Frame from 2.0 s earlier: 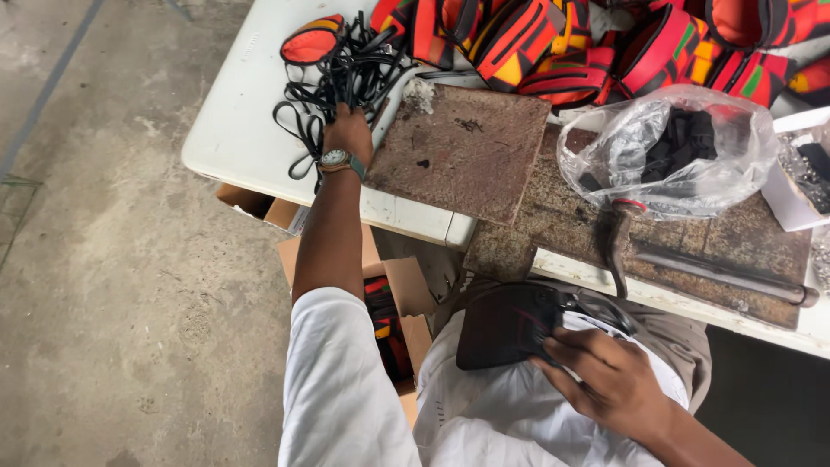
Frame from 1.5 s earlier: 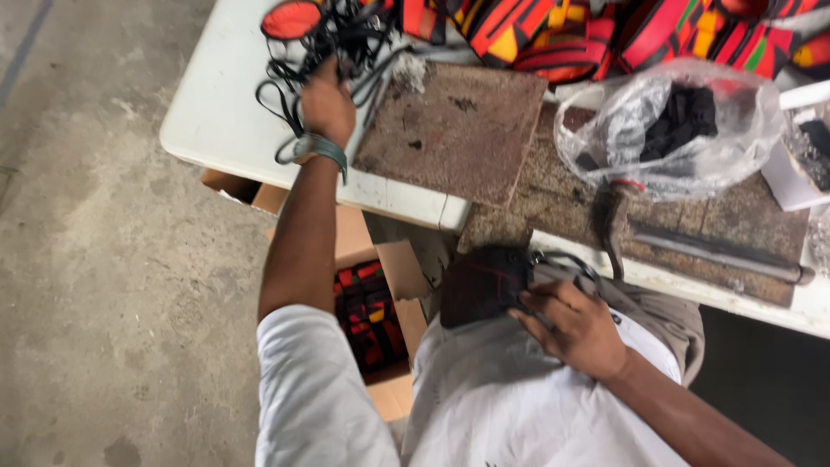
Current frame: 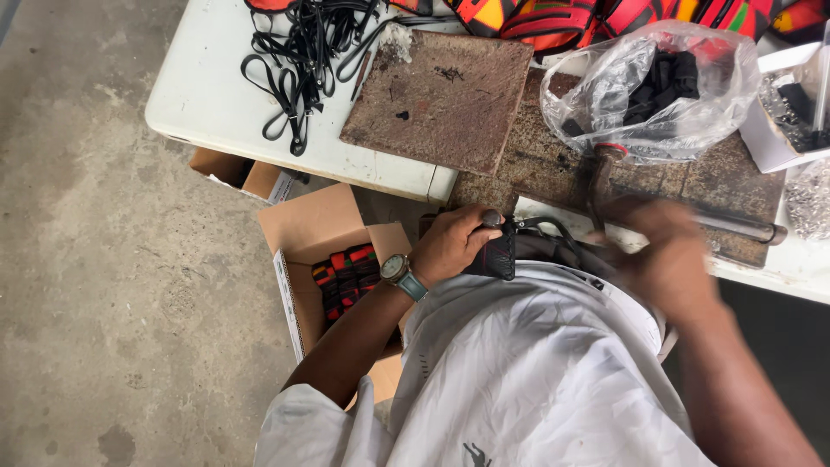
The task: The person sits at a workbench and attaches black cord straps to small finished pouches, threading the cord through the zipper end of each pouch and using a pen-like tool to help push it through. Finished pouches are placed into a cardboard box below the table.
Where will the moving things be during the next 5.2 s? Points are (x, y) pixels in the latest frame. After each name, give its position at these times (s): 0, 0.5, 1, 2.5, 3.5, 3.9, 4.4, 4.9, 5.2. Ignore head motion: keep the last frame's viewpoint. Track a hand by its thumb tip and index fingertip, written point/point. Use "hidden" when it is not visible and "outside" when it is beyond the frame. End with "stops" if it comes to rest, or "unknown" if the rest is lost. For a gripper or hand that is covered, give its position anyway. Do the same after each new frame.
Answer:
black pouch with red stitching and wrist strap: (493, 257) (492, 250) (492, 251) (484, 259) (485, 255) (461, 249) (487, 250) (494, 243) (497, 243)
metal hammer: (674, 215) (704, 161) (603, 177) hidden (685, 208) stops
short metal punch: (492, 219) (500, 213) (501, 214) (494, 224) (476, 216) (411, 227) (475, 205) (481, 216) (486, 222)
left hand: (500, 233)/(497, 218) (501, 226)/(501, 209) (501, 230)/(505, 211) (509, 251)/(511, 236) (491, 230)/(489, 217) (420, 236)/(420, 229) (497, 214)/(493, 208) (494, 229)/(490, 216) (492, 233)/(495, 221)
right hand: (591, 242)/(606, 212) (663, 218)/(694, 207) (635, 217)/(640, 194) (579, 187)/(582, 175) (499, 279)/(509, 255) (490, 287)/(482, 262) (499, 279)/(491, 258) (496, 291)/(472, 265) (494, 287)/(472, 265)

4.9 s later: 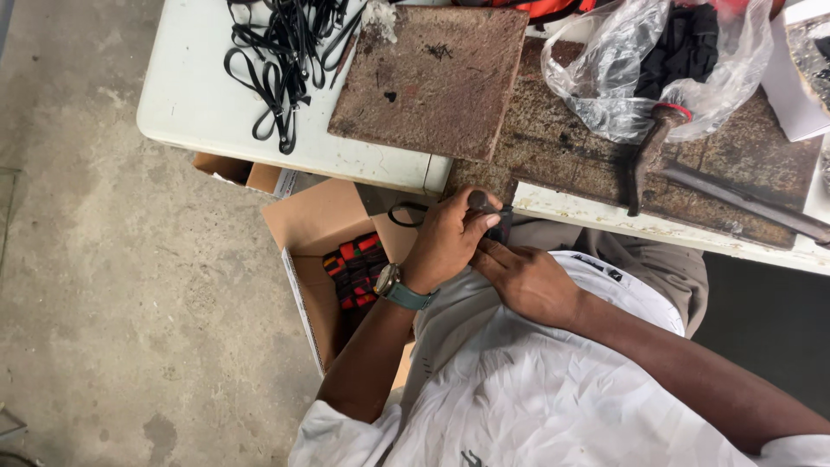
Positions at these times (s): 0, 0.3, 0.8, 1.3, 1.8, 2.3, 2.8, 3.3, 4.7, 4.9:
black pouch with red stitching and wrist strap: (497, 231) (499, 231) (489, 243) (491, 232) (491, 228) (488, 241) (481, 235) (571, 232) (621, 211) (594, 259)
metal hammer: (703, 185) (703, 185) (678, 178) (655, 179) (619, 180) (680, 198) outside stops
short metal punch: (480, 204) (486, 210) (495, 208) (502, 199) (502, 192) (480, 177) (476, 166) hidden (538, 92) (538, 92)
left hand: (494, 217)/(490, 203) (492, 222)/(495, 208) (495, 225)/(499, 209) (502, 213)/(506, 196) (501, 211)/(503, 198) (494, 193)/(488, 185) (493, 179)/(485, 178) (535, 89)/(520, 83) (604, 269)/(646, 179) (601, 292)/(674, 173)
right hand: (502, 279)/(475, 254) (499, 275)/(475, 254) (658, 201)/(696, 168) (713, 158)/(735, 142) (647, 168)/(655, 130) (685, 198)/(684, 153) (510, 265)/(479, 245) (634, 274)/(620, 239) (637, 206)/(665, 163) (664, 148)/(648, 169)

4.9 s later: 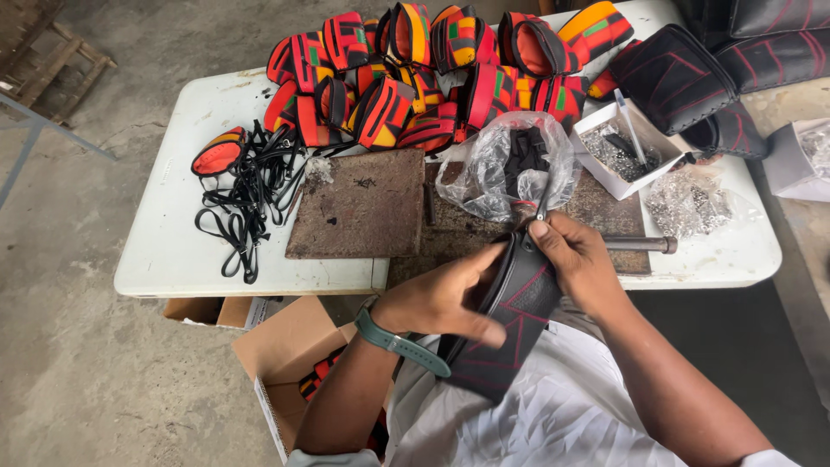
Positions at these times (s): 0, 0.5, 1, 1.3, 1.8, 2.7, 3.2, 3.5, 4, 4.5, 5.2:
black pouch with red stitching and wrist strap: (506, 318) (522, 258) (492, 291) (471, 301) (467, 295) (512, 267) (502, 271) (506, 282) (544, 254) (482, 199) (583, 75)
left hand: (503, 339)/(530, 241) (505, 296)/(525, 256) (469, 300)/(484, 259) (452, 305)/(478, 267) (444, 305)/(467, 266) (491, 303)/(506, 269) (475, 294)/(486, 263) (479, 300)/(482, 267) (505, 290)/(497, 268) (436, 227)/(439, 200) (551, 79)/(537, 73)
right hand: (531, 226)/(530, 242) (636, 175)/(615, 176) (673, 154)/(656, 158) (664, 189)/(644, 172) (630, 180)/(619, 164) (724, 192)/(643, 105) (644, 174)/(633, 124) (704, 182)/(693, 143) (684, 147)/outside (608, 445)/(572, 442) (668, 241)/(653, 230)

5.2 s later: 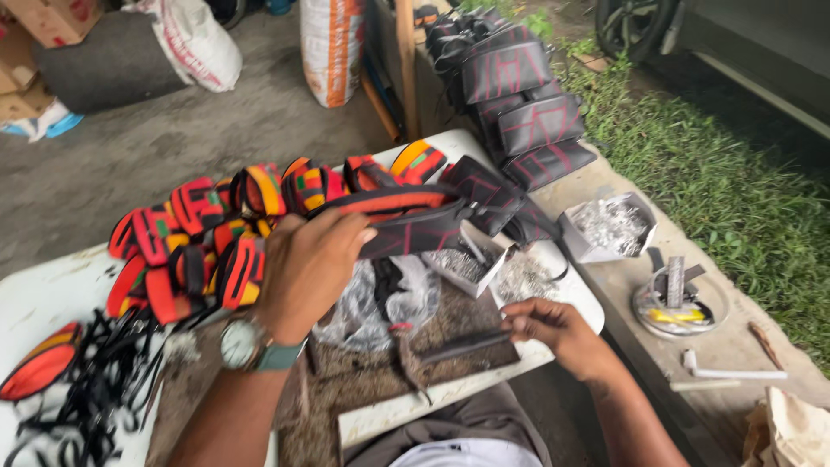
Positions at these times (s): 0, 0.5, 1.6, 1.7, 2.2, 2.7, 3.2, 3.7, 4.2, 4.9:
black pouch with red stitching and wrist strap: (396, 223) (595, 148) (565, 187) stops
black pouch with red stitching: (482, 192) (482, 192) (468, 171) (457, 174) (423, 331) (426, 348) (446, 334) (386, 312) (353, 326) (350, 343)
clear ballpoint pen: (472, 246) (472, 246) (472, 246) (472, 246) (460, 235) (452, 227) (467, 213) (472, 207) (355, 272) (346, 295)
small flat dark template: hidden hidden hidden hidden hidden hidden hidden hidden (363, 324) (354, 345)
left hand: (369, 234)/(357, 231) (579, 141)/(567, 143) (407, 183)/(403, 172) (401, 180)/(396, 144) (368, 357)/(350, 337) (409, 409)/(395, 391) (449, 398)/(431, 388) (381, 325)/(380, 318) (338, 314)/(348, 314) (336, 345)/(345, 346)
right hand: (520, 322)/(508, 314) (530, 331)/(524, 315) (499, 199)/(513, 185) (500, 199)/(512, 181) (459, 221)/(453, 214) (471, 249)/(471, 239) (455, 225)/(453, 228) (470, 231)/(471, 234) (364, 310)/(366, 306) (356, 331)/(358, 326)

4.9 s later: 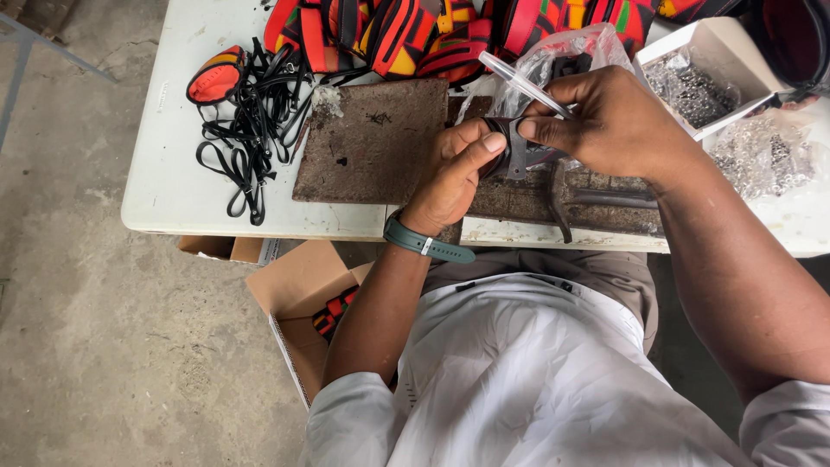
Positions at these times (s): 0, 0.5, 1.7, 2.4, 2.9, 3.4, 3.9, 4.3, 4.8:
black pouch with red stitching: (512, 145) (516, 134) (512, 144) (487, 140) (496, 127) (489, 127) (507, 130) stops
clear ballpoint pen: (525, 86) (641, 101) (682, 138) (651, 201) (652, 219) (674, 194) (711, 202) (651, 247) (640, 256)
left hand: (497, 141)/(503, 147) (498, 147)/(494, 140) (497, 151)/(494, 145) (535, 164)/(521, 166) (543, 164)/(533, 164) (538, 166)/(526, 163) (539, 150)/(525, 151) stops
right hand: (528, 131)/(529, 128) (585, 124)/(588, 136) (668, 123)/(621, 139) (560, 173)/(570, 168) (565, 179)/(577, 170) (567, 171)/(581, 163) (592, 185)/(612, 176) (557, 206)/(565, 201) (558, 209)/(570, 202)

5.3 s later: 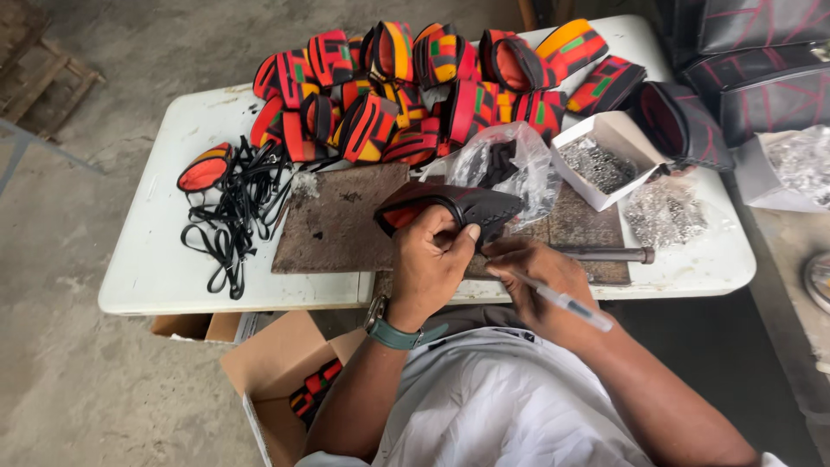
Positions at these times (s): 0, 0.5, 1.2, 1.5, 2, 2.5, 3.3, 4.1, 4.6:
black pouch with red stitching: (449, 210) (450, 222) (461, 229) (465, 224) (478, 218) (461, 211) (488, 309) (511, 296) (521, 280)
clear ballpoint pen: (560, 300) (586, 271) (580, 275) (572, 214) (649, 93) (624, 109) (587, 134) stops
left hand: (474, 228)/(462, 233) (483, 246)/(473, 251) (491, 254)/(482, 254) (499, 257)/(492, 253) (469, 227)/(472, 217) (424, 210)/(436, 196) (433, 224)/(419, 224) (424, 231)/(412, 230) (417, 207)/(406, 209)
right hand: (494, 273)/(498, 266) (507, 251)/(519, 246) (510, 260)/(521, 251) (534, 248)/(532, 227) (638, 160)/(630, 139) (562, 160)/(566, 118) (520, 348)/(504, 310) (532, 333)/(524, 285) (552, 310)/(550, 265)

